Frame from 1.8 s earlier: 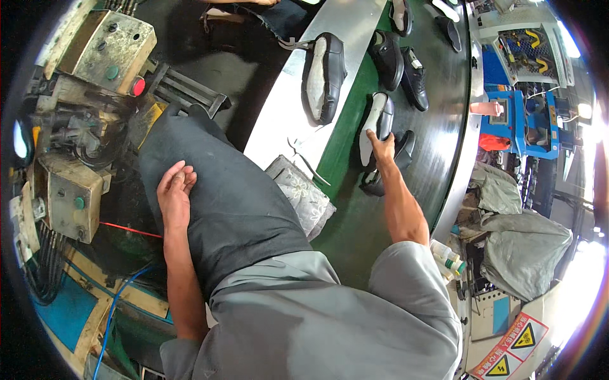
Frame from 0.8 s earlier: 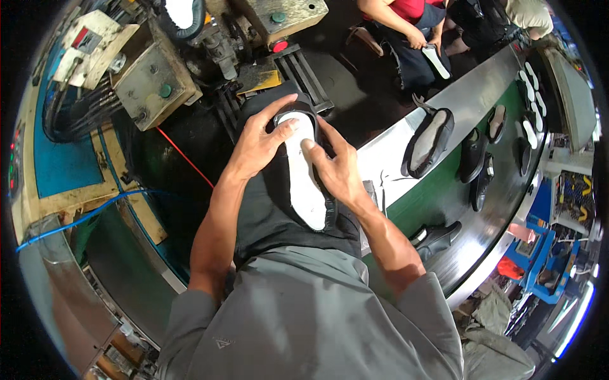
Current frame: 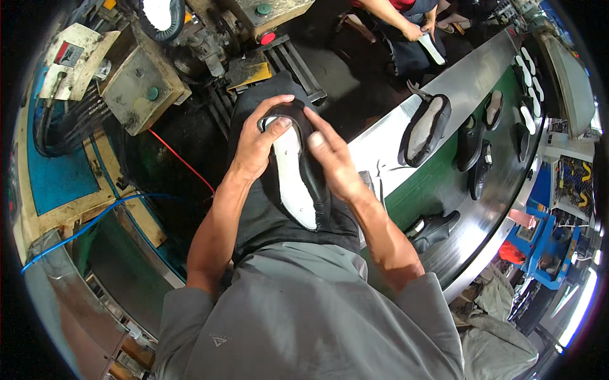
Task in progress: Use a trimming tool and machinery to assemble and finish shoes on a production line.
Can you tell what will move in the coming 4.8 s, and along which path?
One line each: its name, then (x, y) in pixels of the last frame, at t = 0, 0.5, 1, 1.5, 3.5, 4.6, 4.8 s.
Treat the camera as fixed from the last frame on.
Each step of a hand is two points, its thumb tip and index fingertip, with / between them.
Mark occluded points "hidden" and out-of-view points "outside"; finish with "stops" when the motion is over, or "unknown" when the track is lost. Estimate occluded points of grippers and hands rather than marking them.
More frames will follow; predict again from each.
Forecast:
black shoe with white insole: (295, 169) (302, 167) (303, 151) (310, 126) hidden hidden hidden
black shoe with white insole: (159, 15) (159, 15) (159, 15) (159, 15) (174, 93) hidden hidden
left hand: (289, 119)/(292, 101) (291, 119)/(296, 99) (288, 114)/(283, 103) (202, 81)/(203, 72) (161, 115)/(171, 97) (122, 216)/(122, 206) (185, 149)/(187, 140)
right hand: (310, 138)/(305, 113) (323, 125)/(313, 110) (298, 200)/(308, 149) (320, 191)/(310, 160) (147, 1)/outside (353, 125)/(351, 116) (447, 204)/(451, 200)

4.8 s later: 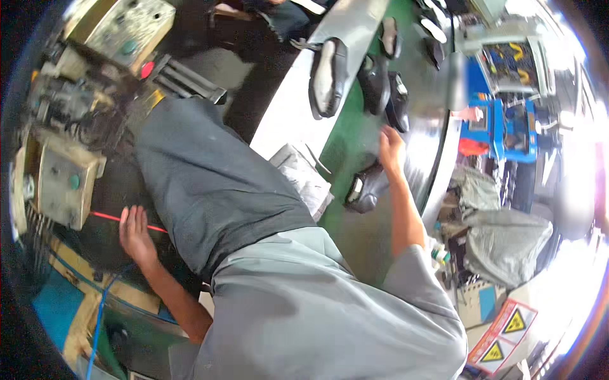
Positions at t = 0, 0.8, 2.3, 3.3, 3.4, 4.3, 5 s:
black shoe with white insole: (377, 179) (394, 165) (176, 171) (189, 164) (189, 165) (191, 167) (183, 161)
metal lasting pliers: (312, 157) (312, 157) (312, 157) (305, 137) (307, 139) (196, 136) (200, 139)
left hand: (128, 219)/(126, 209) (199, 153)/(199, 142) (151, 196)/(132, 163) (181, 173)/(185, 167) (180, 176)/(186, 171) (196, 168)/(173, 162) (187, 162)/(176, 149)
right hand: (381, 134)/(383, 128) (377, 167)/(387, 171) (223, 202)/(218, 142) (306, 151)/(306, 131) (309, 152)/(309, 132) (210, 140)/(231, 141) (215, 143)/(233, 135)

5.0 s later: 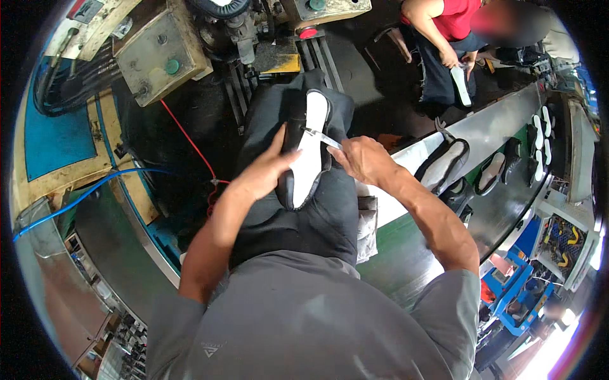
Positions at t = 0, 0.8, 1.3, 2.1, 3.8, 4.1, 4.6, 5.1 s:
black shoe with white insole: (306, 150) (301, 150) (300, 151) (299, 150) (300, 149) (297, 147) (272, 174) (314, 153)
metal lasting pliers: (328, 141) (327, 151) (315, 114) (306, 183) (299, 147) (305, 182) (346, 148) (340, 177)
left hand: (302, 149)/(294, 124) (299, 137)/(291, 124) (299, 138)/(292, 127) (273, 154)/(286, 139) (302, 185)/(286, 145) (301, 191)/(284, 148) (236, 200)/(241, 140) (312, 182)/(296, 131)
right hand: (333, 152)/(350, 158) (335, 171)/(348, 167) (318, 127)/(334, 128) (320, 195)/(330, 184) (307, 169)/(322, 171) (301, 191)/(319, 189) (339, 172)/(355, 181) (351, 196)/(355, 186)

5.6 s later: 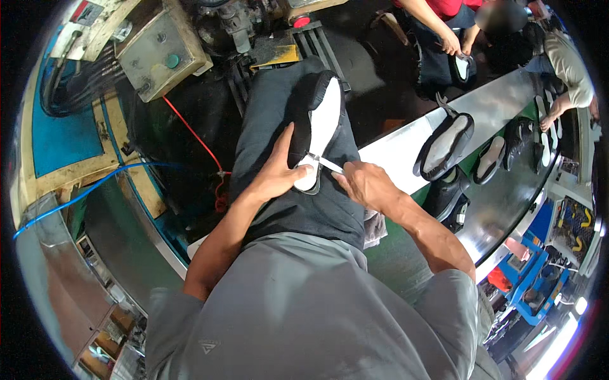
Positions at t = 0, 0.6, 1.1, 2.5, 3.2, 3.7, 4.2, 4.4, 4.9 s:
black shoe with white insole: (317, 131) (321, 127) (321, 126) (317, 129) (317, 130) (320, 152) (244, 137) (238, 128) (303, 64)
metal lasting pliers: (328, 164) (340, 143) (339, 125) (338, 123) (364, 130) (379, 155) (391, 179) stops
left hand: (311, 162)/(292, 123) (313, 145)/(293, 113) (315, 137)/(291, 111) (319, 146)/(297, 101) (316, 150)/(298, 97) (305, 171)/(335, 134) (211, 104)/(212, 98) (216, 103)/(219, 101) outside
right hand: (339, 178)/(354, 180) (345, 157)/(359, 159) (343, 142)/(351, 154) (349, 142)/(355, 128) (366, 150)/(375, 140) (337, 181)/(354, 130) (269, 162)/(293, 130) (283, 183)/(247, 159) (310, 144)/(309, 101)

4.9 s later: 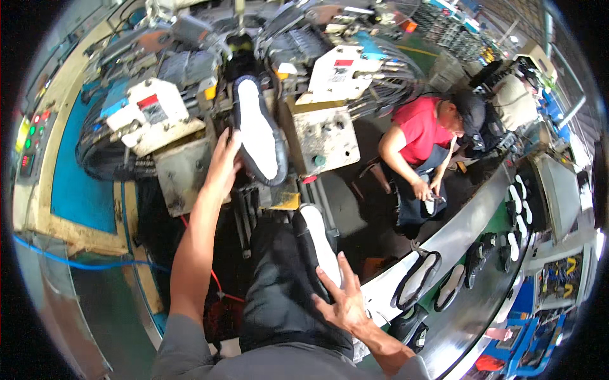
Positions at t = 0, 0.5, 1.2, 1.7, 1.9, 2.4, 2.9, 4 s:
black shoe with white insole: (258, 131) (201, 239) (212, 299) (228, 259) (275, 246) (318, 306) (317, 326) hidden
black shoe with white insole: (319, 249) (260, 102) (231, 111) (218, 67) (273, 54) (251, 78) stops
left hand: (238, 136)/(237, 131) (175, 234)/(208, 214) (202, 286)/(232, 279) (202, 257)/(231, 253) (240, 234)/(262, 237) (268, 265)/(279, 255) (271, 288)/(280, 295) (178, 291)/(193, 283)
right hand: (316, 298)/(318, 271) (254, 166)/(246, 126) (248, 158)/(239, 123) (205, 90)/(217, 85) (220, 92)/(226, 72) (327, 226)/(310, 214) (335, 265)/(323, 255) (302, 266)/(295, 260)

